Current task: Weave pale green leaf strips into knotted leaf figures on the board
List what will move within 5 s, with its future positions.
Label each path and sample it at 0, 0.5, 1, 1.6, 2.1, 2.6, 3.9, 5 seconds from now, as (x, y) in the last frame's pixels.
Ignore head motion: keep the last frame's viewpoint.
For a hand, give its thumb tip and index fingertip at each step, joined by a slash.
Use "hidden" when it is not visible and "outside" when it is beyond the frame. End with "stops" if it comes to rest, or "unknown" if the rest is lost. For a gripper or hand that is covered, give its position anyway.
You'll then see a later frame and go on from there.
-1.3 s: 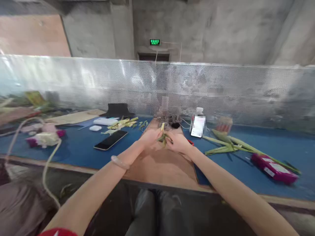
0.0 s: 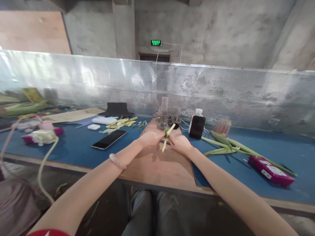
left hand: (163, 138)/(166, 135) (166, 137)/(162, 134) (156, 132)/(161, 130) (161, 135)/(162, 134) (162, 135)/(162, 134) (162, 136)/(164, 134) (163, 133)/(166, 126) (160, 133)/(163, 135)
right hand: (169, 139)/(168, 135) (170, 134)/(172, 132) (165, 138)/(164, 135) (171, 135)/(166, 128) (170, 137)/(167, 134) (169, 137)/(168, 134) (171, 136)/(166, 140) (165, 140)/(164, 144)

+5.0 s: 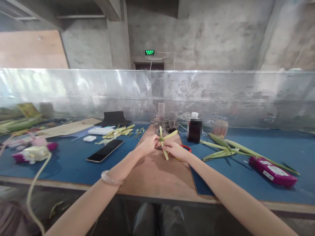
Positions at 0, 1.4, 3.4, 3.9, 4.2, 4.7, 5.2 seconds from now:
pale green woven leaf figure: (162, 140) (146, 136) (146, 140) (148, 140) (149, 140) (152, 140) (152, 138)
left hand: (157, 140)/(160, 141) (145, 140)/(144, 137) unknown
right hand: (163, 147)/(162, 151) (184, 140)/(186, 139) (149, 143)/(151, 143) unknown

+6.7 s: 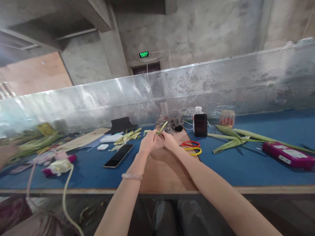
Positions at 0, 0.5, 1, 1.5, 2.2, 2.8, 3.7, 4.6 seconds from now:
left hand: (156, 136)/(157, 131) (156, 137)/(155, 129) (155, 138)/(156, 128) (150, 138)/(153, 126) (157, 138)/(157, 135) (154, 138)/(157, 136) (158, 139)/(159, 138) (157, 138)/(160, 137)

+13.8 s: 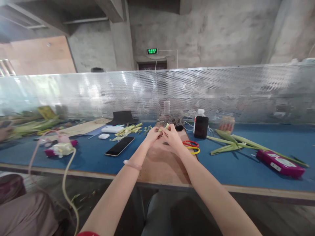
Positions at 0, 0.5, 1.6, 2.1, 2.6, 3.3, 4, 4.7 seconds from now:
right hand: (164, 132)/(159, 128) (165, 131)/(161, 130) (163, 134)/(164, 133) (167, 131)/(163, 131) (165, 131)/(165, 132) (165, 130)/(166, 132) (165, 131)/(164, 134) (166, 131)/(162, 128)

